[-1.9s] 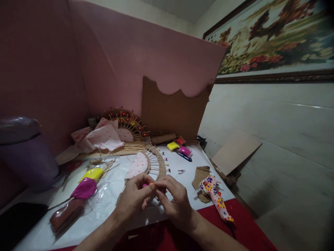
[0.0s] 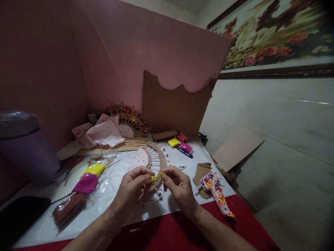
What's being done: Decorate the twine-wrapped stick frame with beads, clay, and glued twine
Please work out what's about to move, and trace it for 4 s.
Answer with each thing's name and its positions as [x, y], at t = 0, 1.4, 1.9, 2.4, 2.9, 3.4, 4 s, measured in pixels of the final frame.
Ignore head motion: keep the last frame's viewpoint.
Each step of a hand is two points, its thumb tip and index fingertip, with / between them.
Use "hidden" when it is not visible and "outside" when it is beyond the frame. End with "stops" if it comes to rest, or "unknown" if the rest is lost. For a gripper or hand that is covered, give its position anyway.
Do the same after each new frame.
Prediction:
small yellow clay lump: [156, 177] [156, 180] [157, 183] [158, 179] [166, 171] [166, 173] [165, 177]
left hand: [155, 175]/[152, 176] [155, 171]/[153, 178] [157, 174]/[158, 176] [157, 172]/[159, 175] [154, 171]/[154, 173] [153, 173]/[151, 169] [155, 174]/[156, 169]
right hand: [163, 176]/[160, 176] [162, 178]/[158, 177] [156, 186]/[158, 184] [157, 182]/[158, 183] [170, 165]/[164, 166] [168, 166]/[167, 175] [168, 167]/[165, 171]

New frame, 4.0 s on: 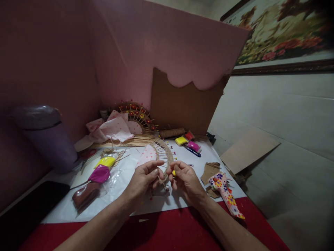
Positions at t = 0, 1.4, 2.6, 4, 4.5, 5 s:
small yellow clay lump: [174, 173] [177, 171] [169, 177] [134, 163] [129, 157] [134, 161]
left hand: [164, 169]/[164, 164] [163, 165]/[163, 170] [168, 171]/[168, 172] [134, 164]/[136, 163] [127, 160]/[133, 152] [108, 158]/[112, 154]
right hand: [177, 163]/[173, 167] [174, 168]/[172, 163] [167, 179]/[167, 173] [173, 177]/[170, 179] stops

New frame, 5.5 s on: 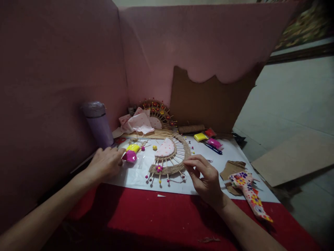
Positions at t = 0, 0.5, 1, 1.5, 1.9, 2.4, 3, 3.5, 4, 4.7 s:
brown clay in clear plastic packet: [143, 158] [171, 150] [177, 156] [177, 158] [177, 159] [181, 154] [180, 156] stops
left hand: [120, 161]/[123, 158] [174, 157]/[178, 144] [179, 159]/[185, 152] [175, 159]/[182, 152] [174, 160]/[182, 153] [175, 162]/[182, 151] [177, 167]/[176, 173] [177, 166]/[177, 173] [176, 169]/[176, 172] [175, 172]/[178, 172]
right hand: [188, 166]/[184, 166] [191, 161]/[185, 162] [189, 158]/[187, 163] [186, 160]/[185, 164] [187, 161]/[185, 165] [190, 159]/[190, 164] [184, 171]/[180, 171] [184, 170]/[179, 171] [182, 169]/[180, 170] [184, 172]/[181, 172]

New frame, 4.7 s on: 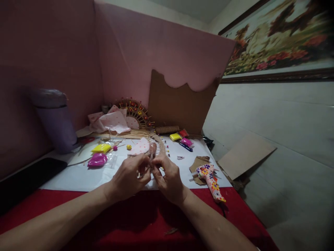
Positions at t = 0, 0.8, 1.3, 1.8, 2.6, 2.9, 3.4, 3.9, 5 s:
brown clay in clear plastic packet: [152, 151] [156, 150] [154, 152] [156, 138] [152, 133] [144, 142] [149, 145] [150, 148] [148, 149]
left hand: [146, 168]/[148, 168] [151, 163]/[154, 169] [153, 166]/[153, 173] [159, 152]/[158, 161] [146, 146]/[143, 155] [147, 150]/[143, 160] [144, 142]/[143, 143] [149, 144]/[152, 144] [146, 140]/[148, 142]
right hand: [154, 167]/[151, 167] [159, 167]/[156, 166] [161, 167]/[159, 165] [164, 151]/[161, 153] [163, 143]/[159, 145] [155, 152]/[148, 144] [160, 151]/[154, 140] [157, 148]/[152, 143] [150, 155]/[148, 150]

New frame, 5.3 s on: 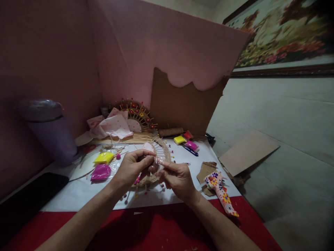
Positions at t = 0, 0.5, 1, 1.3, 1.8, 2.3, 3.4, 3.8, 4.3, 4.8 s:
brown clay in clear plastic packet: [155, 165] [155, 160] [160, 155] [161, 155] [160, 156] stops
left hand: [156, 157]/[156, 156] [154, 152]/[154, 146] [137, 176]/[133, 179] [136, 178]/[134, 180] [137, 178]/[136, 182] [138, 176]/[137, 182] [140, 186]/[142, 189] [133, 177]/[143, 178] [133, 184]/[144, 182] [135, 182]/[144, 182]
right hand: [158, 171]/[153, 161] [162, 165]/[161, 163] [168, 159]/[167, 159] [169, 159]/[168, 159] [167, 160]/[167, 160] stops

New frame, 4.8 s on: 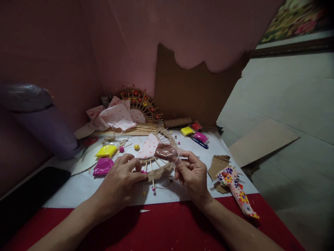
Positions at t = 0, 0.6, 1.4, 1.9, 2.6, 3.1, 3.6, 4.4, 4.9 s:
brown clay in clear plastic packet: [166, 152] [166, 152] [166, 153] [166, 153] [165, 153] [165, 153] [165, 154] [160, 160] [164, 170]
left hand: [140, 178]/[150, 178] [139, 176]/[148, 179] [138, 173]/[145, 180] [132, 172]/[141, 176] [136, 177]/[141, 182] [132, 170]/[139, 173] [135, 172]/[142, 174] [145, 170]/[149, 149] [157, 172]/[168, 157]
right hand: [174, 157]/[174, 157] [174, 157]/[174, 157] [174, 157]/[174, 157] [174, 158]/[174, 157] [174, 159]/[174, 157] [173, 158]/[173, 157] [174, 158]/[174, 158] [169, 164]/[169, 165] [165, 171]/[161, 173]

